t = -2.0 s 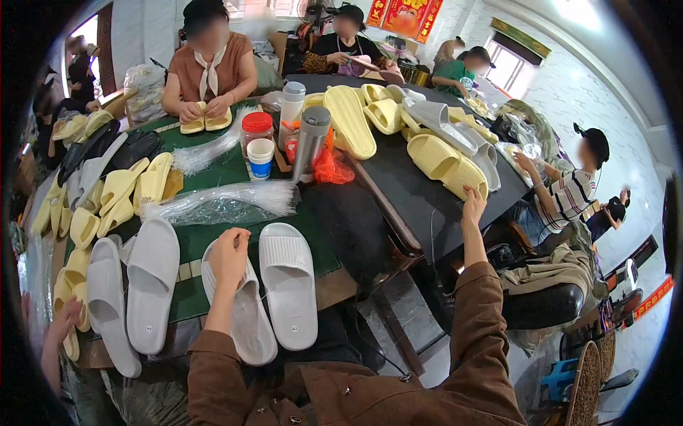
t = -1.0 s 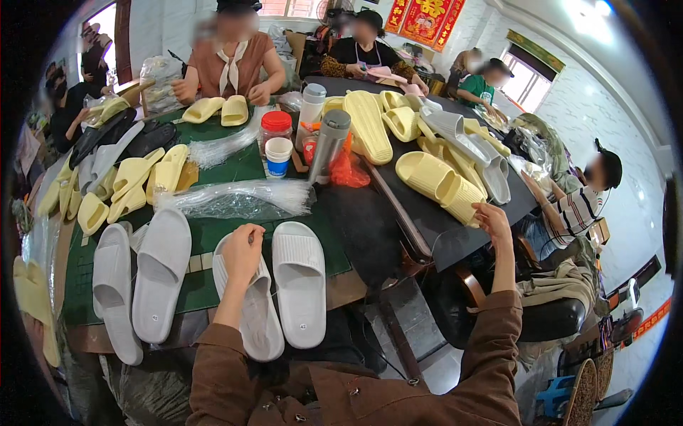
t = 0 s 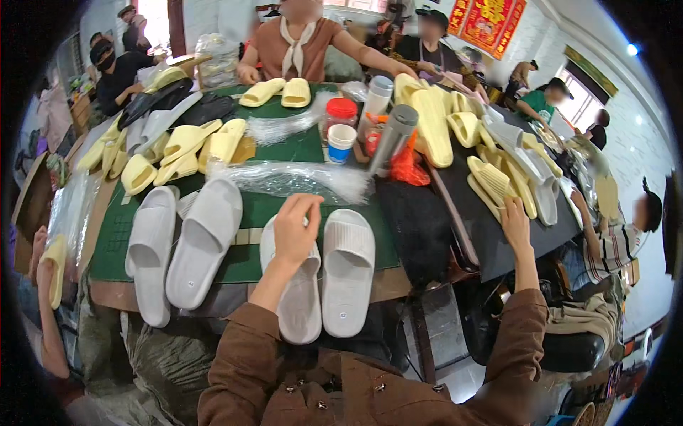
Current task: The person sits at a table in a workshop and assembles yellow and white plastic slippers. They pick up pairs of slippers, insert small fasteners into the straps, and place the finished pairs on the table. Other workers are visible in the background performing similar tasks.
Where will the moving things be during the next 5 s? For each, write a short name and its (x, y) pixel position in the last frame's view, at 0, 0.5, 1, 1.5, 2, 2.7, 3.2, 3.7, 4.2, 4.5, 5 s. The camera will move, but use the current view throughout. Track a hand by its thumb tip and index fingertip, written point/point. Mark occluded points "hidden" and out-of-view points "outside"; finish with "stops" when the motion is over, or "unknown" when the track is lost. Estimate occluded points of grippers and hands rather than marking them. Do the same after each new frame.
white slipper (left foot): (298, 293) (288, 267) (235, 267) (161, 262) (151, 262) stops
white slipper (right foot): (348, 272) (347, 270) (290, 263) (207, 255) (186, 250) stops
yellow slipper (right foot): (494, 183) (491, 185) (495, 195) (358, 227) (306, 248) (310, 236) (311, 227) (339, 198) (335, 244) (346, 242) (334, 258)
yellow slipper (left foot): (485, 199) (484, 200) (479, 232) (348, 269) (303, 271) (307, 259) (301, 270) (313, 273) (266, 254) (255, 257) (287, 263)
left hand: (316, 206)/(319, 202) (342, 299)/(338, 271) (275, 274)/(270, 253) (187, 265)/(186, 245) (205, 266)/(202, 255) (364, 306)/(361, 267) (354, 303)/(346, 258) (325, 316)/(352, 284) (264, 271)/(257, 252) (242, 266)/(241, 239) (272, 262)/(281, 238)
right hand: (503, 207)/(505, 196) (503, 212)/(504, 200) (496, 230)/(503, 215) (379, 267)/(382, 245) (315, 275)/(314, 256) (334, 226)/(334, 214) (336, 227)/(339, 212) (369, 189)/(360, 168) (352, 227)/(353, 223) (362, 226)/(366, 223) (356, 244)/(357, 221)

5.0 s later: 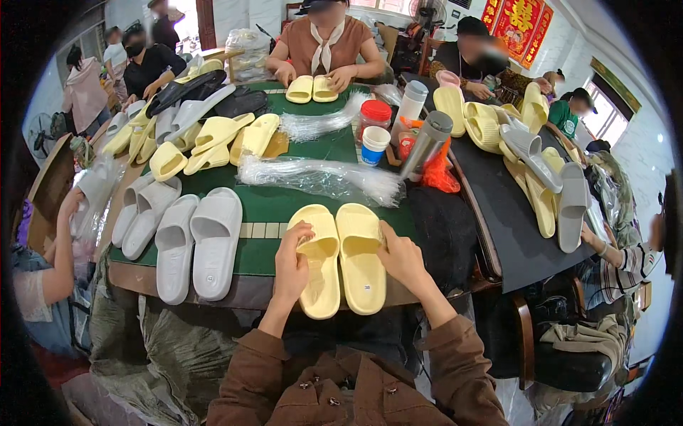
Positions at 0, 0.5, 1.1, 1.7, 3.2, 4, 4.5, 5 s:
left hand: (299, 257)/(310, 234) (299, 256)/(313, 234) (304, 258)/(313, 239) (395, 308)/(404, 286) (350, 275)/(333, 248) (353, 271)/(335, 245) (354, 267)/(336, 247) (349, 257)/(334, 244)
right hand: (383, 246)/(386, 223) (386, 256)/(389, 232) (388, 254)/(390, 236) (410, 288)/(397, 282) (360, 265)/(360, 250) (352, 255)/(356, 257) stops

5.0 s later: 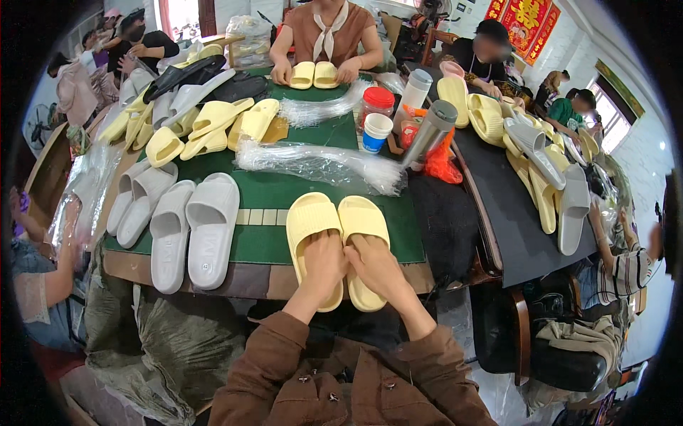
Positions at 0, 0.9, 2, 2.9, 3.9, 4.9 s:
left hand: (348, 245)/(333, 232) (354, 244)/(336, 240) (329, 191)/(323, 184) (332, 191)/(332, 191) (325, 190)/(323, 190) (325, 192)/(325, 193)
right hand: (353, 245)/(354, 241) (326, 184)/(327, 183) (331, 183)/(327, 178) (340, 187)/(338, 182) (336, 190)/(335, 186) (335, 191)/(334, 186)

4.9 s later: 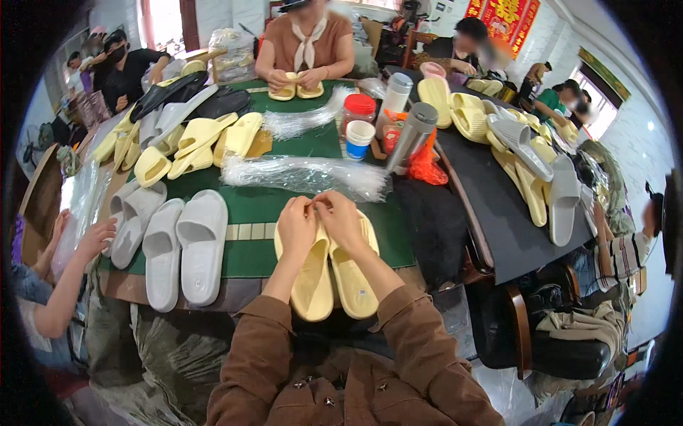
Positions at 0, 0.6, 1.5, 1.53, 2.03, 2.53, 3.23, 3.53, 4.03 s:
yellow slipper (right foot): (354, 266) (354, 266) (354, 266) (354, 266) (354, 266) (354, 266) (354, 259) (318, 259) (203, 248)
yellow slipper (left foot): (309, 268) (309, 268) (309, 268) (309, 268) (309, 268) (309, 268) (303, 254) (268, 256) (165, 253)
yellow slipper: (523, 190) (523, 190) (511, 189) (510, 194) (487, 223) stops
grey-white slipper (right foot): (563, 198) (563, 198) (563, 198) (563, 198) (566, 240) (547, 240) (561, 222) (470, 228) (328, 226)
grey-white slipper (left foot): hidden hidden hidden hidden (547, 261) (569, 265) (534, 271) (499, 262) (370, 228)
left hand: (310, 204)/(309, 205) (310, 205)/(308, 207) (309, 205)/(307, 206) (309, 205)/(307, 206) (308, 205)/(307, 207) (305, 203)/(305, 198) (350, 275)/(339, 250) (302, 267)/(294, 247) (189, 257)/(185, 239)
right hand: (319, 202)/(318, 198) (491, 196)/(490, 190) (520, 226)/(518, 211) (519, 232)/(516, 217) (539, 256)/(570, 256) (539, 250)/(557, 226) (576, 232)/(591, 216) (476, 242)/(501, 200) (321, 194)/(329, 178)

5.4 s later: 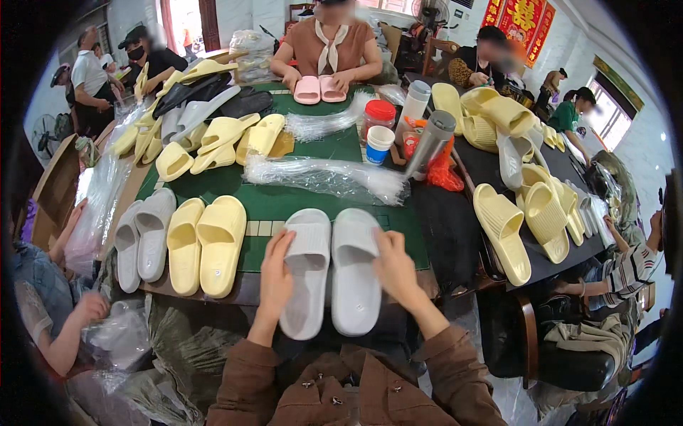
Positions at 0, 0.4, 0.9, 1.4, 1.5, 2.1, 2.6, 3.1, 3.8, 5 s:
grey-white slipper (left foot): (304, 273) (317, 274) (319, 273) (319, 273) (315, 259) stops
thin clear plastic fastener: hidden hidden hidden hidden hidden (400, 201) (408, 195) (480, 205) (449, 241) (359, 270)
left hand: (278, 266)/(291, 234) (298, 269)/(307, 237) (300, 267)/(306, 235) (303, 266)/(307, 235) (301, 261)/(306, 230) (313, 189)/(309, 174) (313, 192)/(307, 177) (312, 191)/(305, 177) (390, 241)/(404, 237) (299, 282)/(300, 265)
right hand: (383, 261)/(379, 231) (381, 255)/(382, 232) (401, 206)/(403, 200) (399, 205)/(403, 207) (400, 205)/(403, 207) (402, 204)/(406, 207) (439, 193)/(438, 200) (525, 201)/(518, 204) (487, 272)/(506, 267) (415, 270)/(411, 264)

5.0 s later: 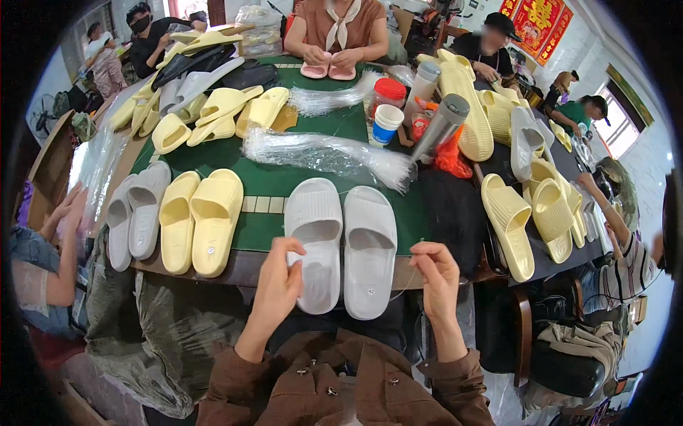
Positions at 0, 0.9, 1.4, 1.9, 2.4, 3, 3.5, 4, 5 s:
thin clear plastic fastener: (361, 253) hidden hidden hidden hidden (359, 182) (337, 174) (316, 188) (348, 174)
left hand: (296, 262)/(298, 245) (350, 264)/(322, 217) (360, 258)/(333, 220) (365, 273)/(333, 220) (352, 238)/(332, 216) (349, 238)/(330, 220) (349, 241)/(328, 217) (349, 238)/(326, 218) (343, 176)/(345, 166)
right hand: (419, 257)/(416, 250) (356, 234)/(356, 217) (351, 230)/(354, 209) (349, 226)/(355, 201) (352, 230)/(354, 220) (366, 183)/(367, 179) (337, 172)/(333, 170) (312, 188)/(318, 186) (354, 172)/(351, 172)

